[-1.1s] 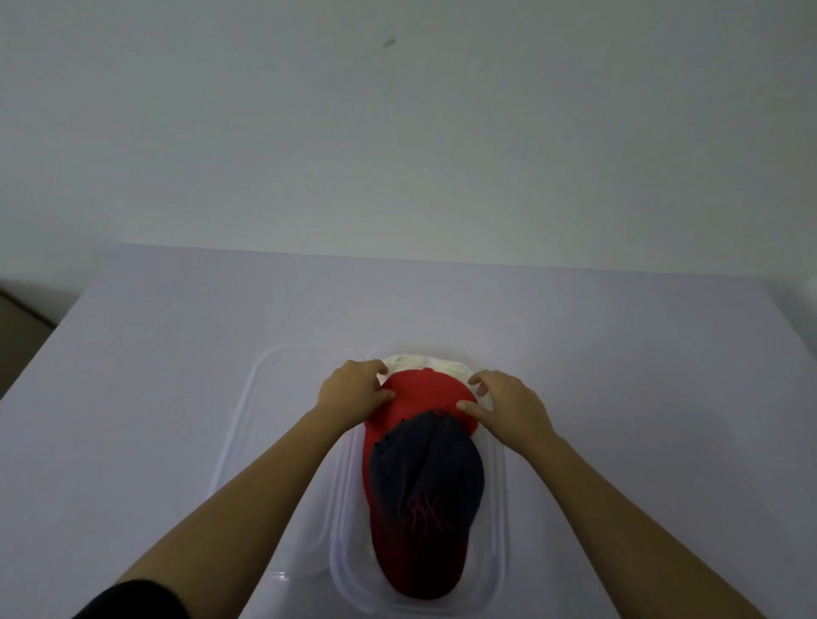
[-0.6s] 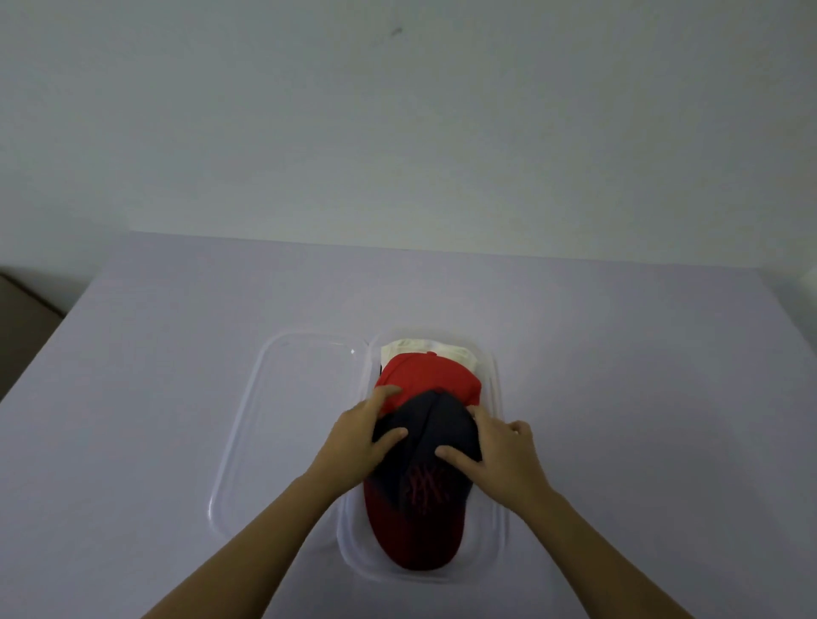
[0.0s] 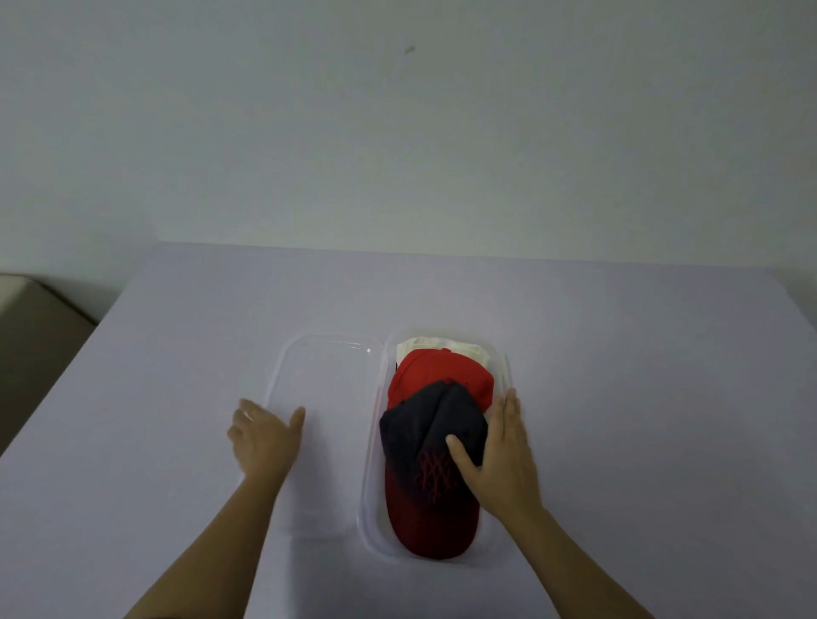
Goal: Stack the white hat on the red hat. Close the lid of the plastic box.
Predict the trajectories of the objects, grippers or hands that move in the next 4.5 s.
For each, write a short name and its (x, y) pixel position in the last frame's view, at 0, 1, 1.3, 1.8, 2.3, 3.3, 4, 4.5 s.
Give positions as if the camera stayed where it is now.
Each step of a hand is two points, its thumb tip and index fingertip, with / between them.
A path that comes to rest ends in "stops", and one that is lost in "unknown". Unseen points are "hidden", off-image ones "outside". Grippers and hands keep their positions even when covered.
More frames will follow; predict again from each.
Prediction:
clear plastic lid: (317, 434) (386, 392) (437, 440) (443, 446) (441, 448) (441, 446) stops
left hand: (298, 410)/(243, 408) (343, 366)/(314, 351) (395, 411)/(359, 393) (403, 413)/(376, 378) (393, 415)/(375, 387) (389, 412)/(375, 382) (391, 410)/(376, 381) (381, 441)/(344, 410)
right hand: (454, 438)/(502, 391) (516, 404)/(500, 400) (485, 409)/(496, 397) (493, 417)/(517, 393) (496, 416)/(513, 397) (496, 412)/(514, 396) (493, 411)/(514, 396) (498, 434)/(524, 425)

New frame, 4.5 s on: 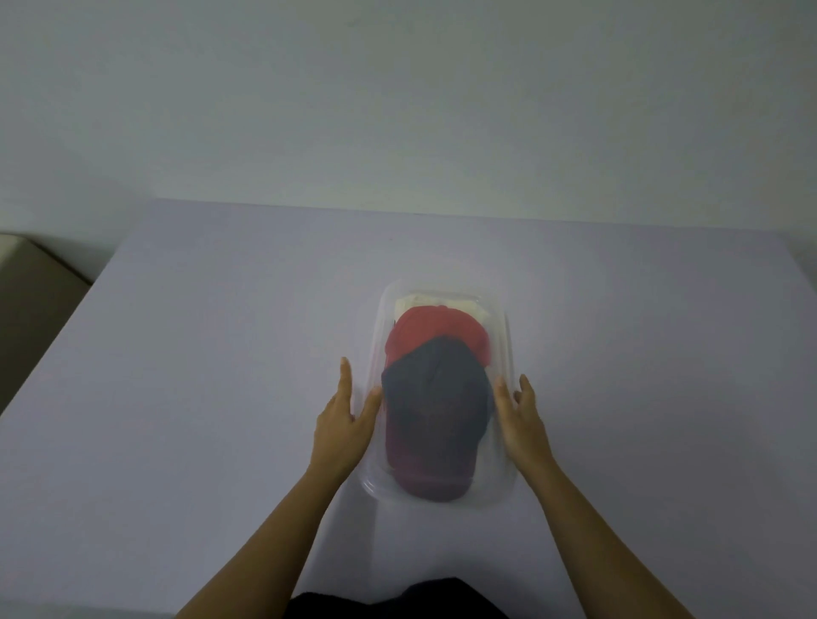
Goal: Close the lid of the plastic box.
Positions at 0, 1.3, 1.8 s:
clear plastic lid: (438, 389) (457, 251) (461, 250)
clear plastic box holding caps: (438, 401) (457, 264) (459, 262)
left hand: (380, 389)/(344, 360) (417, 272)/(400, 280) (419, 280)/(399, 266)
right hand: (495, 384)/(521, 378) (493, 281)/(512, 285) (503, 281)/(532, 276)

